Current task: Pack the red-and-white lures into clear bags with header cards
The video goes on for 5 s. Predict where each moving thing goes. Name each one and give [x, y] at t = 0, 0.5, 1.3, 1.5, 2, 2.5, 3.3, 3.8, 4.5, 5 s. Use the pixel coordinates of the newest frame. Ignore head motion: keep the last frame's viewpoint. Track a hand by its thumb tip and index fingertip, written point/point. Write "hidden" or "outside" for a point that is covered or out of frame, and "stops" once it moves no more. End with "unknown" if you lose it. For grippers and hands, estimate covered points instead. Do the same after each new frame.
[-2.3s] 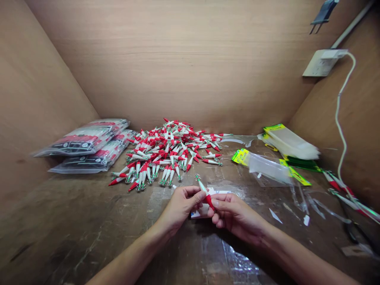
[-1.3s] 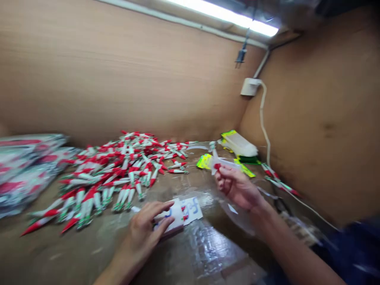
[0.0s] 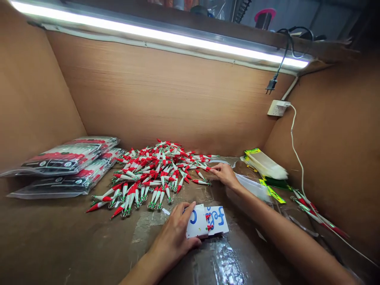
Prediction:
red-and-white lure: [207, 169] [222, 189] [214, 214] [212, 215] hidden hidden hidden hidden hidden hidden
red-and-white lure: [201, 182] [201, 182] [201, 182] [201, 182] [197, 181] [219, 193] [222, 214] [241, 183] [259, 169] [255, 168]
white card sleeve with blue lettering: [204, 221] [203, 215] [207, 218] [205, 218] [206, 221] [205, 225] [206, 226] [206, 226] [180, 185] [192, 199]
left hand: [196, 242]/[198, 203] [194, 233]/[196, 199] [194, 228]/[206, 203] [193, 230]/[204, 202] [195, 237]/[203, 202] [197, 244]/[203, 206] outside outside [175, 199]/[170, 170] [185, 217]/[185, 182]
right hand: [211, 170]/[210, 170] [234, 194]/[229, 191] [218, 214]/[213, 211] [216, 219]/[212, 216] [200, 182]/[200, 181] [220, 197]/[219, 198] [225, 218]/[222, 216] [248, 180]/[247, 172] [266, 170]/[268, 167] [260, 170]/[261, 168]

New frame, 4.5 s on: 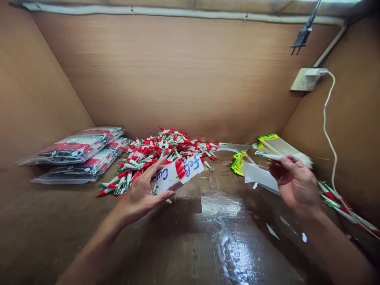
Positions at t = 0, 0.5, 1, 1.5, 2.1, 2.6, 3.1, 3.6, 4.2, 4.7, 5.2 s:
red-and-white lure: [273, 157] [268, 155] [258, 154] [254, 154] [250, 159] [250, 156] [255, 151] [241, 164] [241, 167] [220, 191] [213, 203]
white card sleeve with blue lettering: [178, 174] [191, 190] [208, 215] [209, 216] [208, 216] [208, 217] [207, 213] [209, 218] [208, 204] [205, 202] [207, 213]
left hand: [172, 189]/[166, 158] [183, 207]/[183, 171] [196, 232]/[203, 193] [196, 233]/[205, 196] [196, 232]/[205, 196] [196, 227]/[204, 196] [197, 223]/[205, 196] [196, 233]/[205, 198] [195, 219]/[197, 184] [197, 220]/[196, 182] [197, 232]/[202, 190]
right hand: [282, 158]/[285, 155] [274, 158]/[275, 156] [266, 160]/[263, 154] [268, 159]/[261, 160] [261, 163]/[257, 159] [262, 160]/[257, 157] [271, 156]/[261, 159] [253, 168]/[249, 164] [254, 171]/[250, 168] [234, 195]/[228, 192] [218, 207]/[214, 206]

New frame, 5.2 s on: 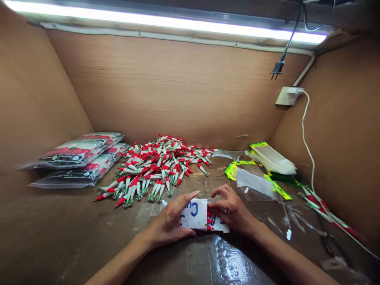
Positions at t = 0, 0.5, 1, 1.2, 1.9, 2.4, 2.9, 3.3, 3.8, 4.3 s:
red-and-white lure: [202, 169] [209, 174] [218, 181] [218, 191] [220, 186] [224, 185] [217, 194] [211, 204] [210, 208] hidden
white card sleeve with blue lettering: [202, 215] [200, 219] [198, 219] [199, 218] [199, 218] [199, 201] [200, 205] [205, 215] stops
left hand: [193, 234]/[198, 194] [191, 239]/[197, 198] [189, 238]/[198, 200] [190, 235]/[198, 200] [189, 234]/[197, 198] [188, 216]/[189, 184] [190, 220]/[191, 186] [196, 234]/[199, 194] [195, 236]/[203, 207] [193, 233]/[201, 201]
right hand: [213, 209]/[209, 209] [199, 167]/[198, 165] [227, 188]/[224, 185] [231, 198]/[226, 197] [233, 193]/[230, 189] [235, 191]/[233, 188] [228, 196]/[226, 196] [215, 207]/[213, 206] [213, 208]/[209, 209] [249, 183]/[249, 181]

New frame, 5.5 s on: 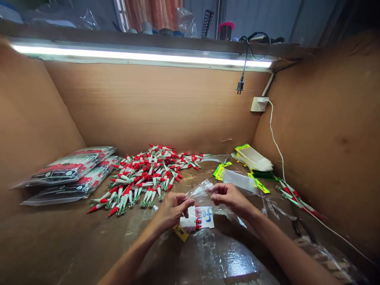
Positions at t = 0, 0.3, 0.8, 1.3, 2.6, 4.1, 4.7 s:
white card sleeve with blue lettering: [197, 219] [197, 219] [197, 219] [200, 226] [214, 267] [205, 262] [206, 266]
clear bag with yellow header card: [193, 204] [191, 213] [157, 216] [147, 240] [139, 245] [149, 244] [146, 248]
left hand: [195, 200]/[194, 210] [194, 203]/[194, 212] [166, 208]/[172, 207] [162, 265]/[168, 235] [167, 247]/[169, 238] [184, 269]/[192, 237] [186, 271]/[193, 237]
right hand: [211, 195]/[208, 192] [211, 192]/[210, 183] [204, 205]/[202, 186] [220, 226]/[193, 212] outside/[214, 248] outside/[200, 251] outside/[201, 253]

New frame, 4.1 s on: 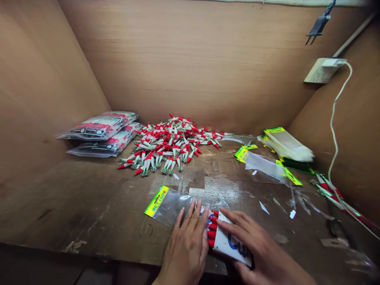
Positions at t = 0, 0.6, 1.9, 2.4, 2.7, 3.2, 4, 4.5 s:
white card sleeve with blue lettering: [226, 236] [227, 240] [220, 242] [215, 242] [218, 245] [209, 239] [207, 237] [203, 235]
clear bag with yellow header card: [172, 209] [171, 212] [164, 214] [167, 217] [165, 217] [168, 216] [175, 217] [184, 218]
left hand: [201, 233]/[211, 209] [202, 234]/[212, 209] [195, 248]/[196, 213] [188, 270]/[184, 219] [190, 271]/[185, 219] [193, 271]/[188, 220] [197, 248]/[208, 227] [199, 256]/[212, 234]
right hand: [248, 262]/[218, 223] [249, 265]/[220, 226] [249, 270]/[218, 229] [243, 272]/[215, 231] [245, 275]/[220, 233] [235, 266]/[211, 225] [222, 264]/[209, 217] [216, 268]/[213, 221]

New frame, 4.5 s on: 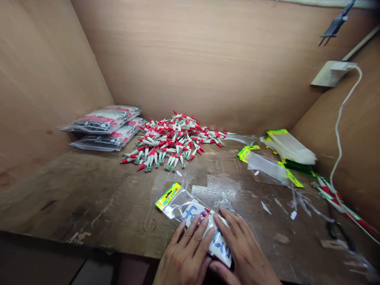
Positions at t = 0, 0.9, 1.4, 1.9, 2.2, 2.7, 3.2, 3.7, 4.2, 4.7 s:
white card sleeve with blue lettering: [207, 231] [210, 173] [197, 160] [208, 174] [218, 146] [241, 160] stops
clear bag with yellow header card: [187, 214] [211, 179] [211, 191] [211, 215] [201, 204] [203, 200] [216, 181] [217, 184] [214, 198] [213, 201]
left hand: [202, 251]/[215, 231] [221, 202]/[215, 174] [194, 172]/[218, 153] [200, 159]/[228, 174] [196, 156]/[219, 164] [195, 154]/[215, 155] [215, 174]/[214, 173] [218, 174]/[218, 170] [218, 171]/[220, 178] [218, 170]/[219, 167]
right hand: [218, 263]/[216, 219] [249, 202]/[266, 158] [246, 176]/[255, 152] [223, 159]/[214, 150] [233, 135]/[230, 135] [216, 185]/[215, 194] [225, 172]/[222, 175] [223, 179]/[220, 179] [223, 171]/[223, 177] [219, 169]/[213, 162]

